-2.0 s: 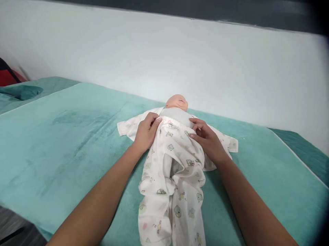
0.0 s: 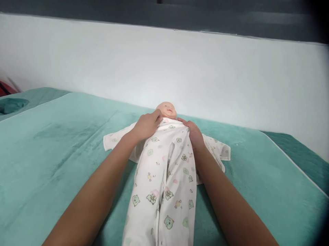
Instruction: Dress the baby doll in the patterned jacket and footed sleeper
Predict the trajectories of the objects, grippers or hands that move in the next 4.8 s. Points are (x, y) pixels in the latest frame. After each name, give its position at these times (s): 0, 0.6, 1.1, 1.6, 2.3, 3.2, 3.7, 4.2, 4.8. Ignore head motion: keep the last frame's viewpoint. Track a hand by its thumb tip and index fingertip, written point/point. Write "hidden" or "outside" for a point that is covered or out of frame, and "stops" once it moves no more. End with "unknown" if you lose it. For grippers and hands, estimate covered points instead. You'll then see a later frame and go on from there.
baby doll: (167, 111) (165, 111) (163, 110) (159, 107) (155, 105) (153, 108) (155, 109) (159, 109) (161, 111)
white patterned baby pants: (163, 178) (163, 179) (164, 176) (163, 176) (161, 174) (162, 173) (163, 172) (155, 175) (156, 180)
left hand: (161, 118)/(159, 122) (147, 134)/(147, 138) (147, 150)/(152, 143) (148, 145)/(144, 146) (149, 150)/(152, 148) (149, 146)/(149, 148) (148, 148)/(147, 152) (142, 130)/(145, 136) (144, 129)/(147, 128)
right hand: (183, 122)/(179, 124) (178, 124)/(179, 128) (174, 124)/(176, 128) (152, 132)/(159, 130) (152, 112)/(162, 120) (155, 112)/(163, 119) (166, 107)/(171, 116) (160, 115)/(167, 122) (175, 126)/(177, 128)

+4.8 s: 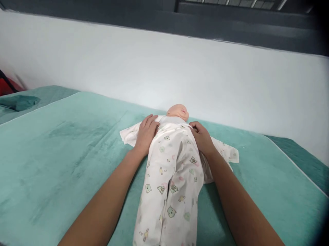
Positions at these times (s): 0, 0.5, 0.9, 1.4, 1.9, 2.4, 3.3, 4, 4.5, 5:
white patterned baby pants: (172, 178) (170, 175) (171, 174) (170, 175) (171, 177) (178, 196) (177, 208) (180, 208) (179, 210) (170, 180)
left hand: (158, 129)/(161, 129) (157, 128)/(158, 126) (159, 130)/(160, 130) (158, 129)/(159, 125) (154, 144)/(155, 135) outside/(141, 226) outside outside outside (147, 163)/(149, 154)
right hand: (189, 127)/(190, 129) (185, 121)/(187, 125) (189, 128)/(189, 133) (189, 124)/(189, 128) (199, 148)/(198, 143) (193, 211)/(197, 215) outside outside outside (197, 138)/(196, 133)

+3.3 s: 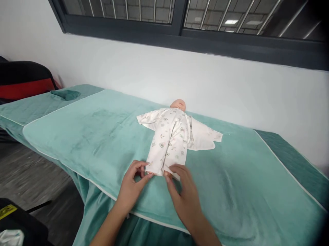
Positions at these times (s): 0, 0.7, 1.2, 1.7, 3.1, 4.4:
left hand: (151, 172)/(149, 165) (177, 175)/(177, 170) (158, 170)/(157, 172) (154, 134)/(156, 129) (159, 133)/(162, 129) (165, 133)/(167, 130)
right hand: (170, 178)/(169, 171) (183, 180)/(184, 184) (184, 187)/(183, 189) (189, 119)/(189, 117) (188, 121)/(184, 115) (181, 147)/(180, 138)

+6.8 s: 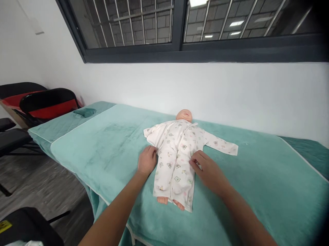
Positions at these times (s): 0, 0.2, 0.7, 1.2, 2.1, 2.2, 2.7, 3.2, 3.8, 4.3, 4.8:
white patterned baby jacket: (190, 137) (190, 137) (178, 133) (177, 131) (178, 133) (179, 134) (182, 138) (181, 142) stops
left hand: (153, 153)/(157, 153) (152, 151)/(156, 150) (153, 141)/(149, 138) (159, 130)/(156, 133) (174, 146)/(177, 146) (170, 143)/(172, 144) (184, 117)/(187, 121) (183, 117)/(184, 120) (183, 114)/(183, 116) (184, 115)/(184, 117) (184, 117)/(185, 116)
right hand: (192, 161)/(194, 166) (193, 145)/(197, 153) (182, 125)/(182, 125) (181, 125)/(184, 119) (180, 126)/(180, 124) (182, 125)/(183, 126) (189, 119)/(189, 121) (184, 121)/(188, 125) (187, 114)/(187, 117) (184, 116)/(184, 118) (181, 120)/(183, 117)

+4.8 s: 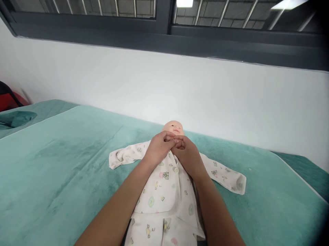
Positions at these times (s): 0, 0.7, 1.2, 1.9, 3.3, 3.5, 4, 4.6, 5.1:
left hand: (175, 141)/(177, 138) (170, 142)/(175, 141) (169, 146)/(172, 149) (173, 152)/(174, 155) (171, 149)/(172, 156) (172, 149)/(172, 155) (173, 149)/(173, 155) (178, 152)/(176, 156) (172, 148)/(172, 156)
right hand: (171, 145)/(173, 139) (174, 154)/(183, 160) (176, 154)/(180, 162) (178, 145)/(181, 155) (177, 145)/(180, 157) (177, 144)/(180, 156) (176, 146)/(178, 150) (173, 152)/(173, 148) (173, 155)/(174, 148)

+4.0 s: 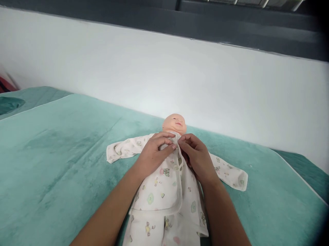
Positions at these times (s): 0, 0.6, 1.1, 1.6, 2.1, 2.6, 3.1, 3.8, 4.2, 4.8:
left hand: (176, 144)/(176, 150) (182, 147)/(179, 151) (175, 143)/(175, 151) (174, 148)/(174, 154) (177, 161)/(176, 167) (183, 168)/(177, 174) (185, 166)/(181, 171) (181, 169)/(175, 167) (179, 165)/(173, 161) (176, 173)/(177, 171)
right hand: (179, 140)/(181, 144) (176, 147)/(176, 143) (177, 150)/(177, 143) (180, 174)/(183, 179) (182, 164)/(185, 170) (189, 168)/(185, 161) (188, 170)/(188, 164) (176, 175)/(179, 167) (176, 173)/(182, 166) (174, 176)/(181, 166)

